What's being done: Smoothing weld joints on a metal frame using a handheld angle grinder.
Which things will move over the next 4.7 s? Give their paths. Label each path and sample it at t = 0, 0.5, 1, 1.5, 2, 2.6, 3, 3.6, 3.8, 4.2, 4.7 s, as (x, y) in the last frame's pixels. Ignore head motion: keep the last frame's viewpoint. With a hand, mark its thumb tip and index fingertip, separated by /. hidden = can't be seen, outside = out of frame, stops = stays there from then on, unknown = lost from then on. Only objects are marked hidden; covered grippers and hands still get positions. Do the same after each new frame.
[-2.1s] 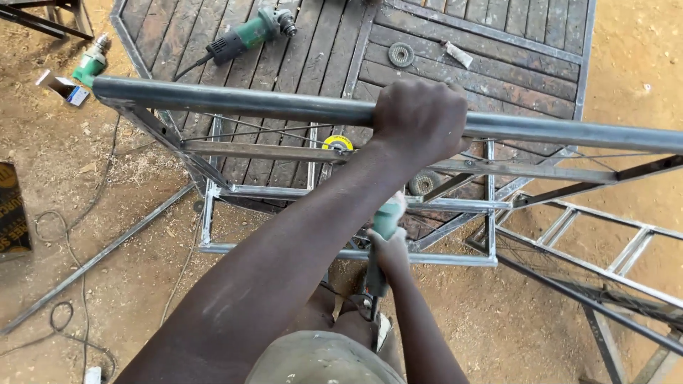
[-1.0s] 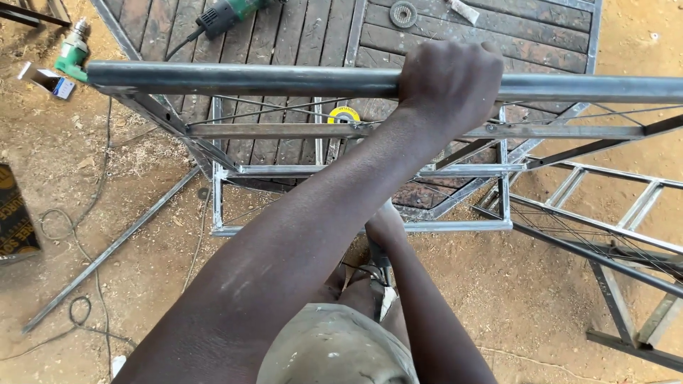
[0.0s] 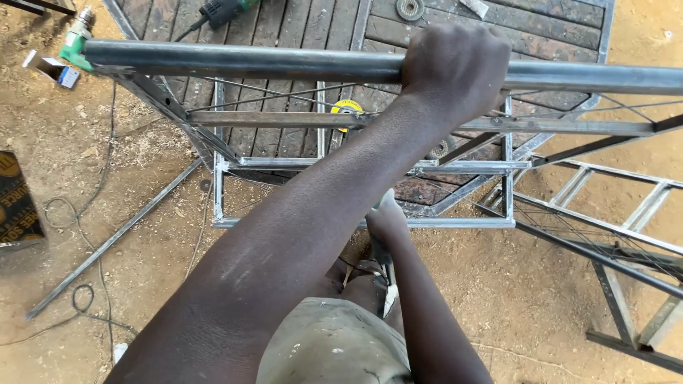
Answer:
green angle grinder with pink disc: (380, 219) (383, 208) (398, 204) (392, 218) (434, 250) (388, 215) (370, 197) (372, 207) (370, 206) (364, 207) (339, 201)
welded steel frame with round rail: (414, 123) (416, 123) (417, 122) (426, 124) (503, 139) (533, 134) (507, 134) (494, 133) (492, 132) (496, 136) (476, 130)
left hand: (497, 76)/(478, 57) (494, 79)/(472, 57) (503, 94)/(473, 53) (498, 93)/(467, 60) (604, 128)/(569, 102) (420, 114)/(401, 92) (417, 109)/(403, 91) (429, 107)/(399, 84) (423, 99)/(399, 82) (422, 100)/(403, 89) (425, 98)/(405, 87)
right hand: (364, 214)/(378, 207) (362, 201)/(380, 193) (382, 199)/(402, 196) (379, 212)/(389, 212) (420, 250)/(424, 239) (376, 218)/(385, 210) (359, 188)/(370, 193) (361, 205)/(370, 205) (360, 203)/(368, 205) (350, 201)/(365, 206) (324, 206)/(344, 208)

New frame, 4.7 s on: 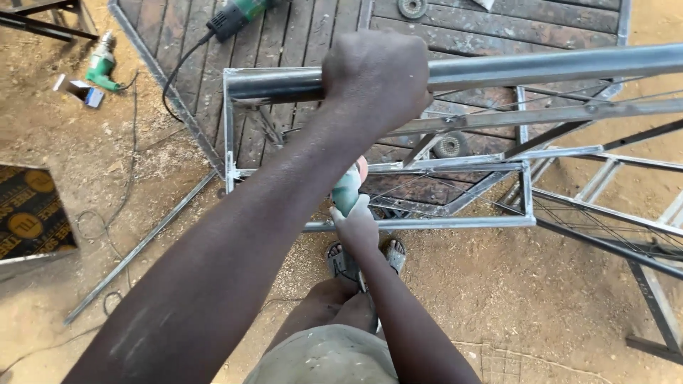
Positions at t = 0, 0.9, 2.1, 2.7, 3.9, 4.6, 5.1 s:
green angle grinder with pink disc: (348, 203) (360, 220) (556, 217) (441, 219) (367, 225) (348, 218) (461, 228)
welded steel frame with round rail: (480, 119) (491, 115) (482, 130) (452, 138) (432, 145) (425, 148) (433, 144)
left hand: (424, 91)/(404, 81) (418, 58)/(402, 84) (271, 84)/(272, 98) (279, 96)/(276, 92) (294, 97)/(281, 98) (290, 99)/(279, 101) (286, 96)/(283, 92)
right hand: (332, 208)/(354, 209) (346, 207)/(357, 209) (529, 239)/(538, 212) (423, 217)/(436, 209) (339, 228)/(359, 206) (319, 226)/(342, 208) (440, 220)/(449, 215)

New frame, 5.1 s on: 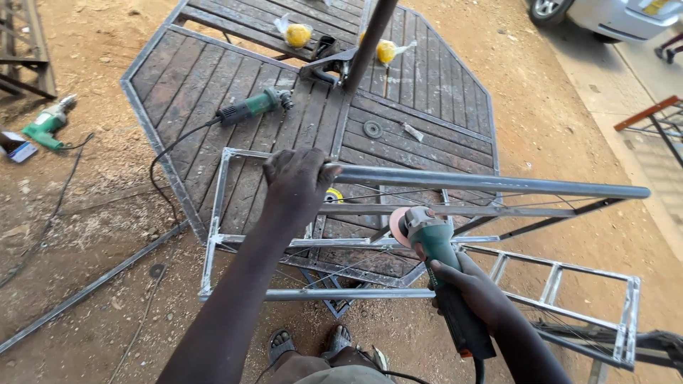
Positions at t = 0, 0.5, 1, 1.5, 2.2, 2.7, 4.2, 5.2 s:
green angle grinder with pink disc: (444, 272) (481, 262) (519, 264) (494, 271) (556, 270) (592, 269) (524, 278) (471, 267)
welded steel frame with round rail: (432, 210) (433, 211) (434, 212) (463, 210) (478, 216) (465, 210) (395, 197) (367, 193)
left hand: (338, 171)/(328, 169) (337, 174)/(329, 170) (337, 173)/(329, 171) (334, 174)/(334, 166) (524, 188)/(491, 183) (468, 179)/(469, 181) (422, 191)/(378, 171) (421, 188)/(380, 169)
right hand: (432, 265)/(432, 265) (467, 251)/(472, 257) (504, 248)/(509, 257) (482, 259)/(483, 263) (547, 260)/(540, 263) (586, 261)/(583, 265) (517, 268)/(519, 274) (462, 263)/(461, 259)

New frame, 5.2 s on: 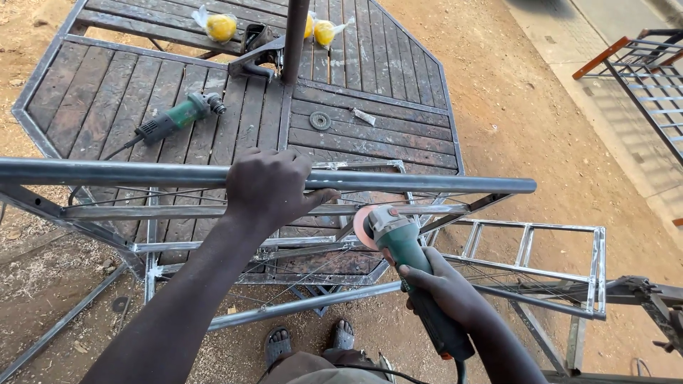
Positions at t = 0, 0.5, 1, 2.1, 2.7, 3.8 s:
green angle grinder with pink disc: (413, 272) (383, 263) (472, 275) (479, 380) (462, 368) (457, 292)
welded steel frame with round rail: (283, 211) (283, 209) (281, 214) (332, 226) (307, 195) (311, 224)
left hand: (342, 196)/(296, 180) (335, 183)/(298, 178) (338, 182)/(294, 178) (329, 222)/(318, 220) (317, 243)/(320, 224) (335, 304)/(315, 280)
right hand: (401, 270)/(404, 262) (369, 261)/(374, 249) (461, 260)/(467, 267) (480, 362)/(461, 377) (463, 354)/(445, 371) (447, 289)/(459, 290)

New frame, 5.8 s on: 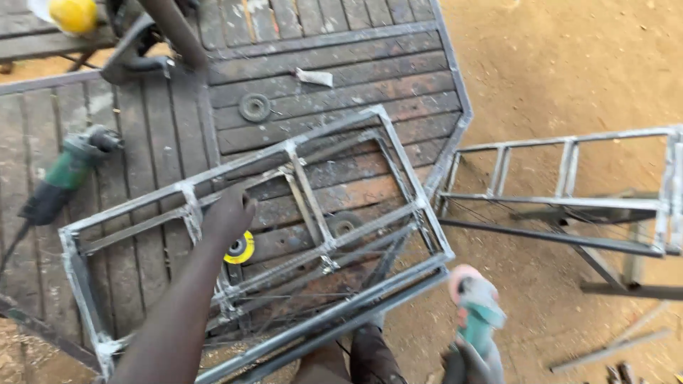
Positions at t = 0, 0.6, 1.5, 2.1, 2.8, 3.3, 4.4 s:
green angle grinder with pink disc: (474, 325) (430, 251) (440, 240) (445, 241) (436, 231) (386, 133) (313, 164)
welded steel frame with round rail: (267, 243) (249, 259) (263, 254) (269, 256) (262, 259) (263, 259) (250, 261)
left hand: (255, 204)/(246, 207) (350, 367)/(348, 356) (318, 336)/(304, 348) (333, 326)/(322, 340) (310, 314)/(300, 327) (298, 292)/(295, 309) (271, 299)/(269, 318)
right hand: (452, 333)/(455, 334) (420, 238)/(425, 243) (424, 244)/(444, 237) (435, 249)/(451, 237) (421, 229)/(439, 226) (373, 134)/(394, 131) (304, 178)/(319, 160)

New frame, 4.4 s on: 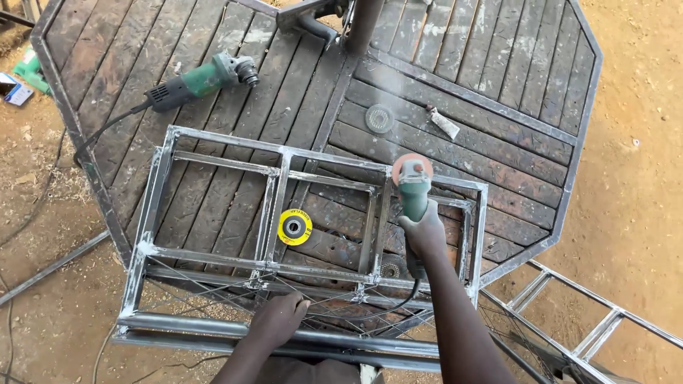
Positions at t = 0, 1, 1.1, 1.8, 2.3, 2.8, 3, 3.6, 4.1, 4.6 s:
green angle grinder with pink disc: (414, 211) (410, 208) (412, 202) (313, 181) (307, 180) (300, 172) (299, 174) (234, 167) (173, 178) (164, 245)
welded steel frame with round rail: (307, 256) (303, 255) (306, 253) (291, 252) (286, 256) (283, 255) (281, 256) (284, 253) (271, 251) (278, 254)
left hand: (307, 302)/(296, 316) (301, 295)/(290, 308) (300, 293)/(288, 308) (252, 273)/(251, 275) (263, 275)/(263, 276) (254, 274)/(255, 273) (253, 273)/(254, 270) (244, 270)/(246, 266) (235, 273)/(239, 277) (238, 287)/(242, 293)
right hand: (400, 220)/(419, 209) (397, 213)/(416, 205) (397, 210)/(415, 202) (303, 194)/(320, 179) (298, 194)/(313, 175) (288, 187)/(307, 169) (289, 188)/(307, 170) (217, 176)/(243, 157) (171, 198)/(183, 174) (173, 262)/(173, 235)

